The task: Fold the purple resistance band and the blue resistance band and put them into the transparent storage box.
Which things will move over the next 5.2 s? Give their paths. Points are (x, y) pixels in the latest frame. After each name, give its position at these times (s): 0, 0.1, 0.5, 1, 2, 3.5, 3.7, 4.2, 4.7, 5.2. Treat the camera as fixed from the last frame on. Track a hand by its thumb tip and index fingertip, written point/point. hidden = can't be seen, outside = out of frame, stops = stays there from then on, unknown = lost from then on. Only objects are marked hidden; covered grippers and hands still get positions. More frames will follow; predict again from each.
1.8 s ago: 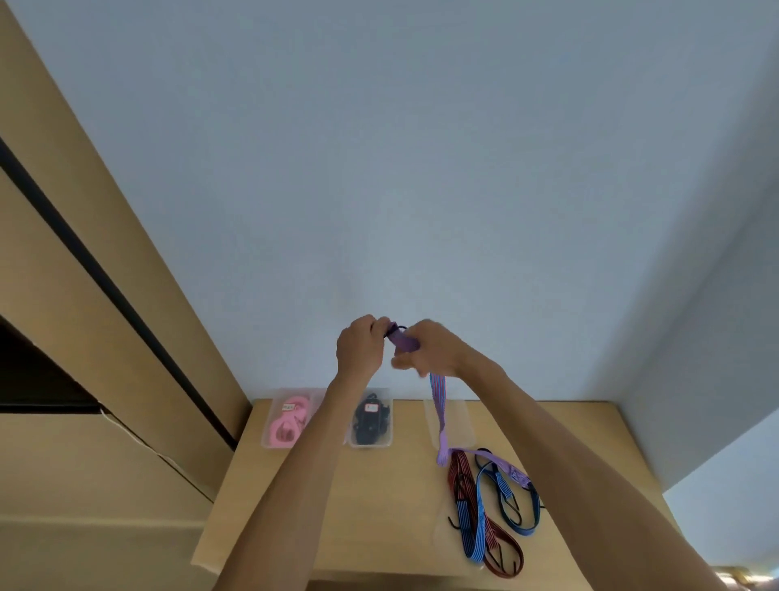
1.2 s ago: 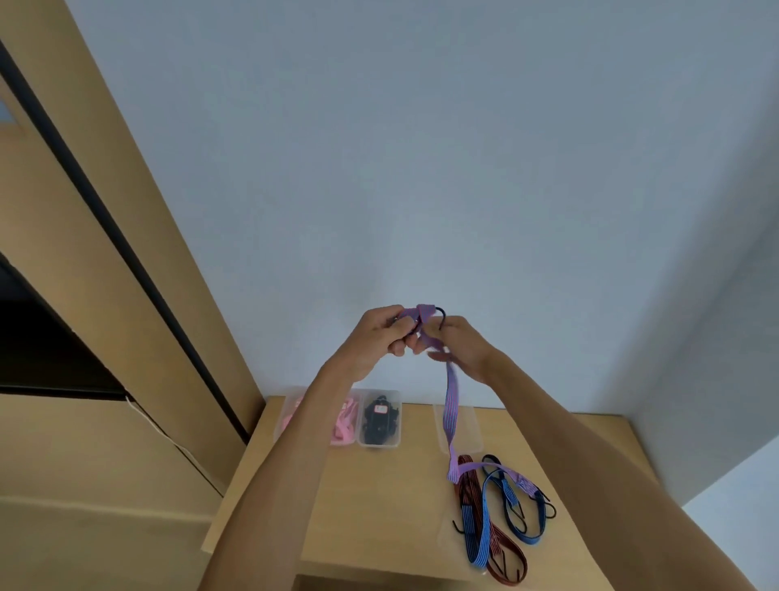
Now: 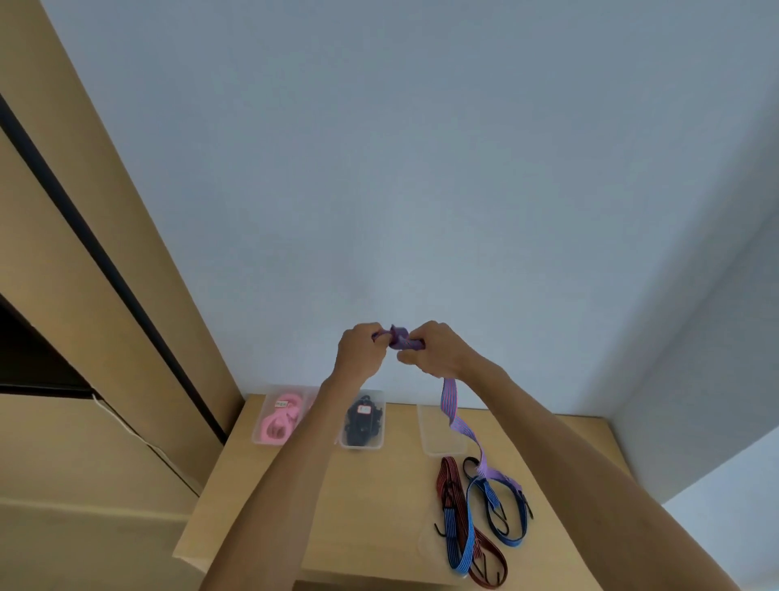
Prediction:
purple resistance band: (416, 347) (423, 349) (425, 337) (398, 329) (418, 329) (418, 362) (423, 358) (408, 344) (389, 359) (399, 365)
left hand: (382, 335)/(379, 349) (397, 351)/(390, 362) (403, 332)/(400, 344) (370, 321)/(367, 336) (400, 323)/(399, 338) (397, 364)/(395, 375) (403, 357)/(393, 365) (392, 349)/(396, 358) (369, 359)/(363, 361) (386, 361)/(384, 366)
right hand: (404, 358)/(419, 362) (408, 342)/(411, 344) (406, 317)/(403, 331) (398, 347)/(410, 350) (411, 337)/(406, 350) (398, 344)/(400, 340) (406, 330)/(411, 336) (399, 351)/(392, 363) (402, 385)/(406, 388) (405, 382)/(415, 390)

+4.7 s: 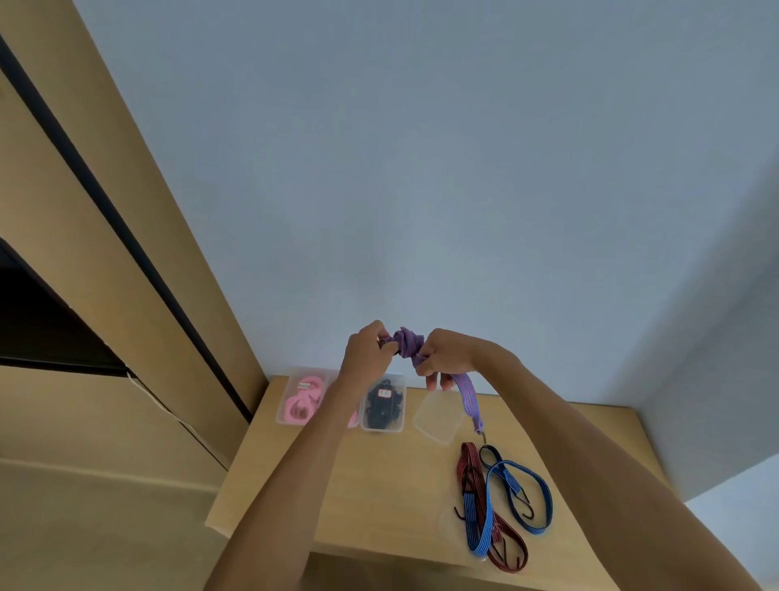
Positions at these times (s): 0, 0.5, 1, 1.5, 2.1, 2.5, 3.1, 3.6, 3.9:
purple resistance band: (411, 345) (422, 351) (444, 343) (429, 319) (416, 344) (435, 364) (424, 341) (437, 352) (442, 355)
left hand: (391, 344)/(385, 346) (409, 346)/(407, 351) (423, 343)/(428, 346) (408, 323)/(410, 319) (392, 349)/(397, 347) (407, 361)/(414, 360) (396, 350)/(398, 341) (415, 356)/(417, 350) (425, 356)/(429, 350)
right hand: (424, 371)/(429, 375) (427, 368)/(438, 376) (437, 315)/(433, 320) (426, 347)/(415, 361) (427, 339)/(423, 346) (426, 349)/(425, 341) (426, 331)/(429, 335) (426, 325)/(443, 336) (432, 327)/(434, 324)

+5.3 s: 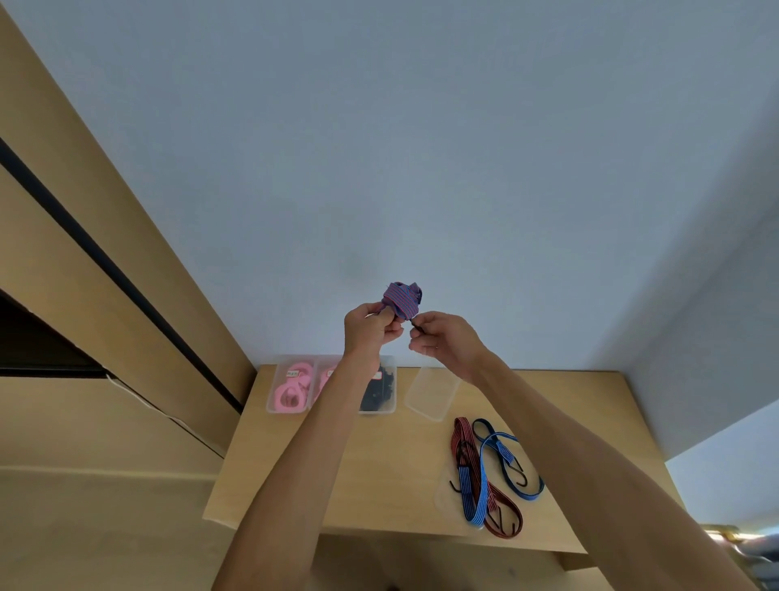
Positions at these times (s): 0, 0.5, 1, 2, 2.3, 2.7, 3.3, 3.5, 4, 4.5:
purple resistance band: (402, 301) (386, 299) (393, 311) (384, 303) (389, 298) (394, 309) (391, 326) (394, 327) (389, 319) (394, 332)
left hand: (389, 315)/(393, 311) (374, 314)/(373, 309) (387, 326)/(392, 306) (375, 316)/(376, 317) (375, 310)/(376, 312) (388, 321)/(380, 321) (388, 320)/(387, 308) (387, 321)/(388, 311) (375, 311)/(381, 311) (393, 324)/(390, 321)
right hand: (423, 331)/(414, 327) (408, 318)/(403, 318) (419, 304)/(412, 311) (388, 321)/(396, 323) (386, 315)/(390, 286) (401, 309)/(395, 296) (406, 311)/(395, 306) (410, 312)/(400, 308) (403, 309)/(408, 312) (408, 310)/(414, 320)

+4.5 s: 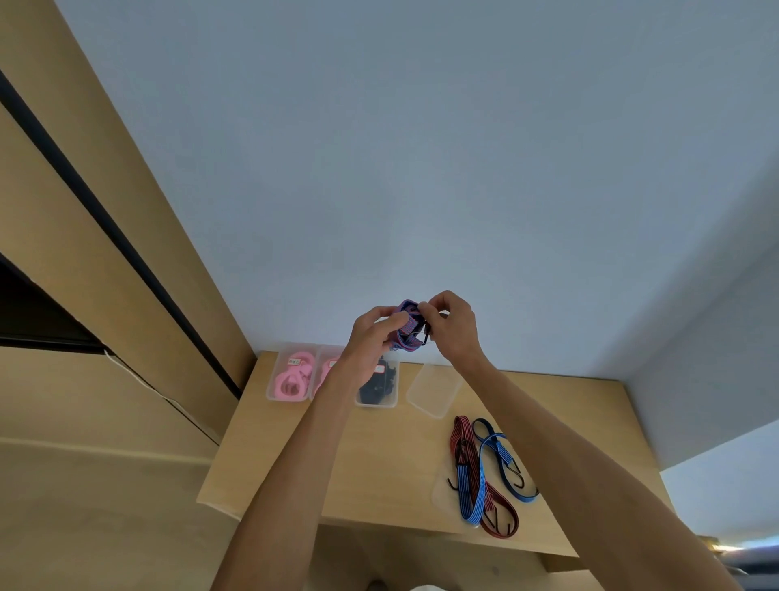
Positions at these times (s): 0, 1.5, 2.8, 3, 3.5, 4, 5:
purple resistance band: (409, 325) (410, 327) (410, 346) (421, 350) (446, 365) (440, 366) (431, 366)
left hand: (409, 317)/(405, 314) (419, 323)/(415, 307) (395, 349)/(397, 343) (407, 350)/(408, 348) (437, 365)/(436, 359) (438, 370)/(434, 368) (431, 371)/(424, 363)
right hand: (424, 304)/(429, 314) (420, 309)/(414, 309) (428, 339)/(424, 339) (420, 357)/(431, 348) (443, 372)/(452, 369) (452, 372)/(447, 369) (446, 369)/(437, 365)

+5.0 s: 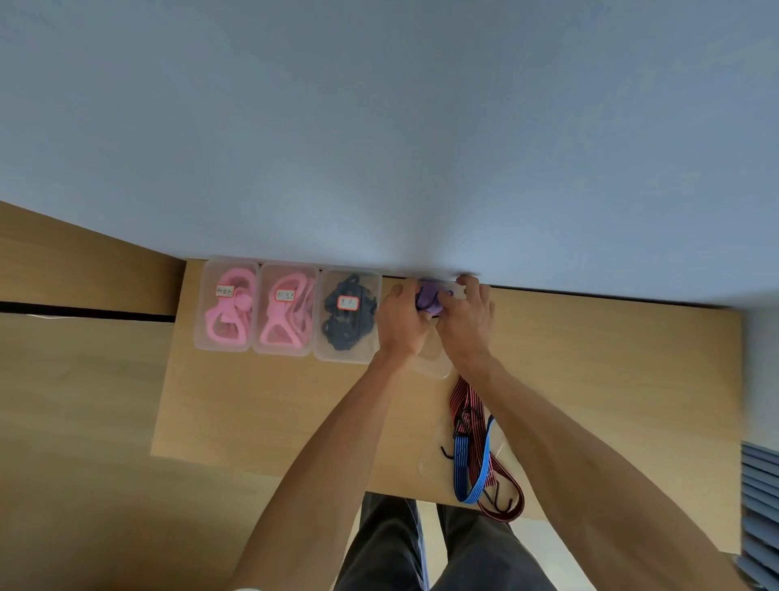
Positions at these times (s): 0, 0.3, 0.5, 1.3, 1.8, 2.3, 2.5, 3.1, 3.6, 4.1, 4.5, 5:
purple resistance band: (430, 297) (430, 305) (408, 303) stops
blue resistance band: (476, 461) (476, 461) (476, 461) (476, 461) (499, 445) (506, 442) (513, 449) (502, 439) (537, 441) (463, 549) (436, 473) outside
transparent storage box: (436, 330) (436, 331) (422, 328) (411, 323) stops
left hand: (429, 309)/(419, 294) (422, 312)/(416, 301) (406, 319)/(398, 306) (412, 385)/(417, 359) (447, 453)/(449, 460) (471, 463)/(463, 448) (482, 458)/(484, 454) (464, 381)/(478, 396) (415, 469)/(431, 534) outside (346, 463)/(349, 488) outside
right hand: (452, 312)/(439, 301) (461, 326)/(447, 305) (454, 335)/(453, 311) (475, 402)/(482, 365) (510, 476)/(512, 447) (488, 472)/(503, 435) (496, 464)/(501, 433) (495, 483)/(488, 458) (531, 426)/(511, 436) (430, 526)/(417, 580) (403, 565)/(412, 549) outside

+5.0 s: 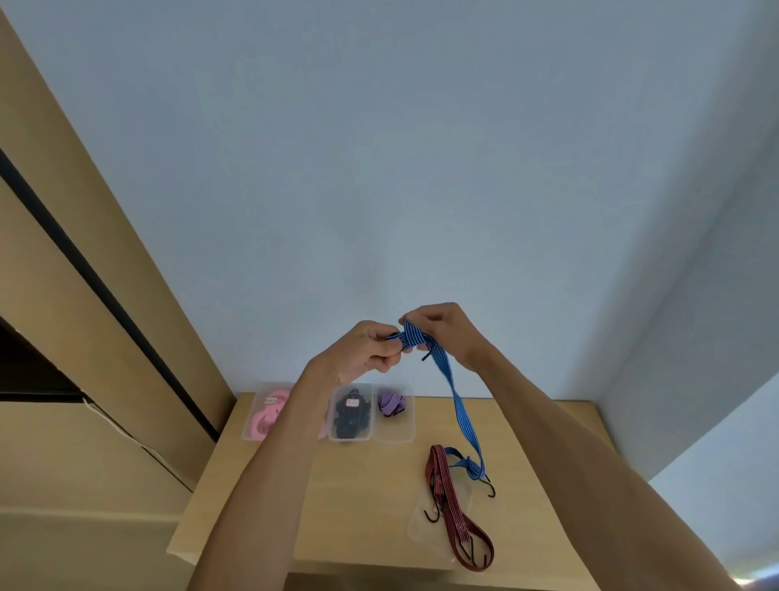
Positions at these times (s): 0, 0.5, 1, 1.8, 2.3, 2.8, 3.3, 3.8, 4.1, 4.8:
blue resistance band: (426, 345) (402, 339) (421, 328) (422, 354) (394, 350) (417, 369) (417, 342) (398, 346) (404, 366) (417, 342)
left hand: (404, 345)/(411, 352) (378, 336)/(379, 349) (404, 326)/(413, 338) (409, 353)/(409, 367) (377, 351)/(376, 366) (404, 372)/(404, 385) (402, 339)/(406, 353) (385, 347)/(381, 363) (386, 365)/(376, 372) (409, 349)/(411, 363)
right hand: (408, 317)/(404, 333) (397, 346)/(414, 354) (420, 330)/(410, 342) (419, 334)/(406, 342) (403, 366)/(412, 374) (416, 344)/(414, 350) (417, 341)/(401, 346) (412, 365)/(415, 374) (423, 366)/(424, 371) (424, 345)/(405, 340)

